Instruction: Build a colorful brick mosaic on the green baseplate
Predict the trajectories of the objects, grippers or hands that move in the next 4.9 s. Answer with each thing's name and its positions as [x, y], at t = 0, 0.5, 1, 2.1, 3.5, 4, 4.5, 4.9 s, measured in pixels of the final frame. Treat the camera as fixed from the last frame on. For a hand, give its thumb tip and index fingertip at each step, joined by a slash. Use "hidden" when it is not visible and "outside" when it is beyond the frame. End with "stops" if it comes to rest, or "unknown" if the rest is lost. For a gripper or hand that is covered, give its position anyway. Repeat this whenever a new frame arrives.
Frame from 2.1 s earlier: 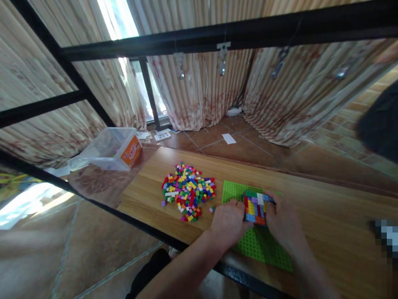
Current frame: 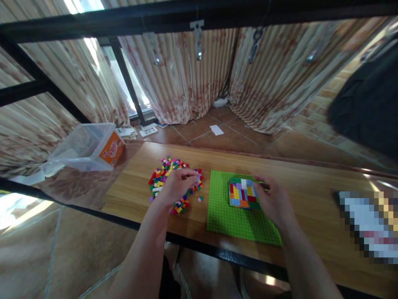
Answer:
small lavender-blue brick: [198, 178] [229, 184] [233, 185] [235, 184] [234, 183] [235, 183] [235, 184] [239, 182]
left hand: [197, 179]/[201, 178] [226, 188]/[230, 184] [228, 189]/[231, 184] [228, 189]/[232, 186] [229, 188]/[232, 181] [230, 188]/[234, 181] [228, 183]/[231, 176] [232, 178]/[231, 176]

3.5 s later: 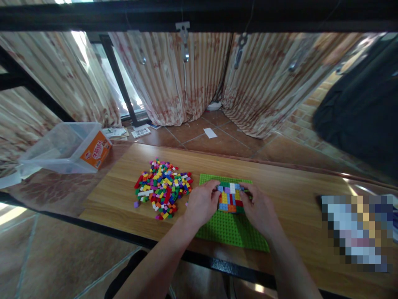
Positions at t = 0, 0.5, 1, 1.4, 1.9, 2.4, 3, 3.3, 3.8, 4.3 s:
left hand: [217, 192]/[221, 185] [219, 192]/[223, 186] [216, 188]/[220, 181] [220, 182]/[220, 180] [223, 184]/[222, 182] [223, 184]/[223, 184] [220, 190]/[218, 182] [228, 197]/[220, 179] [235, 212]/[226, 185] [233, 217]/[229, 189]

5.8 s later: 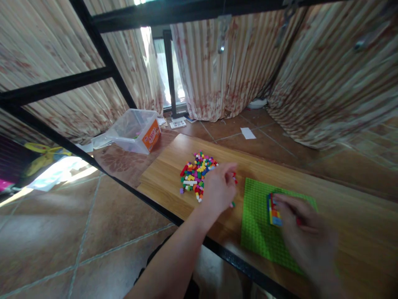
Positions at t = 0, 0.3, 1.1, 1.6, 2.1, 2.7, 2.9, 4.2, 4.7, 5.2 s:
small light blue brick: [232, 205] [232, 205] [229, 204] [222, 193] [222, 192] [221, 193] [220, 194] [223, 194] stops
left hand: [229, 177]/[239, 167] [203, 165]/[208, 156] [194, 170]/[200, 170] [208, 183]/[214, 177] [205, 185]/[212, 186] [196, 161]/[196, 157] [199, 161]/[199, 159] [192, 161]/[196, 159] [198, 155]/[200, 147] [208, 157]/[209, 157]
right hand: [283, 205]/[275, 200] [202, 224]/[193, 223] [235, 204]/[229, 206] [227, 198]/[219, 195] [227, 197]/[220, 194] [225, 197]/[219, 195] [225, 197]/[219, 196] [228, 199]/[221, 198] stops

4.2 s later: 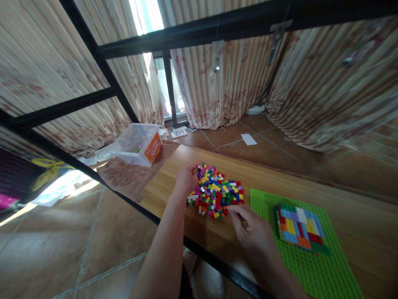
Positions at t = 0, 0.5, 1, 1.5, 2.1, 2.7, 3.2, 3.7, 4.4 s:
small light blue brick: [228, 208] [230, 207] [228, 210] [227, 212] [227, 212] [232, 210] [260, 202] [277, 208] hidden
left hand: [194, 172]/[198, 170] [200, 166]/[202, 157] [211, 167]/[211, 167] [205, 171]/[210, 171] [218, 175]/[214, 175] [220, 177]/[220, 182] [258, 203]/[262, 204] [276, 210]/[276, 206] [223, 186]/[227, 186]
right hand: [233, 213]/[226, 212] [234, 212]/[227, 211] [233, 214]/[226, 212] [232, 216]/[224, 216] [234, 218]/[224, 216] [239, 216]/[229, 215] [264, 209]/[257, 198] [283, 215]/[273, 205] [265, 216]/[257, 213]

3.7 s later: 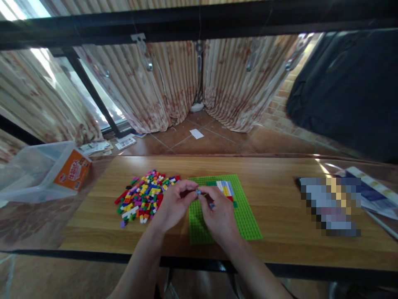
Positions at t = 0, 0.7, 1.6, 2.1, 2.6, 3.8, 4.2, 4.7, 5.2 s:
short red brick: hidden hidden hidden hidden [169, 189] [231, 184] stops
left hand: [198, 194]/[199, 190] [160, 189]/[166, 187] [150, 188]/[156, 183] [144, 189]/[151, 189] [169, 195]/[175, 191] [205, 193]/[207, 187] [207, 195]/[209, 189] stops
right hand: [202, 196]/[195, 191] [192, 202]/[187, 203] [163, 215]/[156, 196] [161, 210]/[156, 190] [167, 205]/[168, 177] [231, 188]/[230, 181] [229, 190]/[227, 183] [227, 191]/[227, 183] [232, 185]/[229, 183]

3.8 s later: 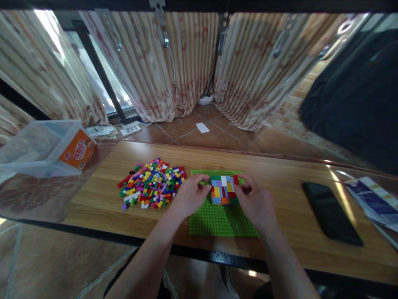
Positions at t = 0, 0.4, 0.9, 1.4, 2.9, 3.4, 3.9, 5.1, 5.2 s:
left hand: [209, 186]/[211, 181] [210, 188]/[213, 182] [211, 188]/[214, 184] [211, 189]/[214, 184] [212, 190]/[213, 185] [212, 191]/[213, 185] [214, 192]/[213, 188] [120, 190]/[124, 187] [120, 190]/[124, 188]

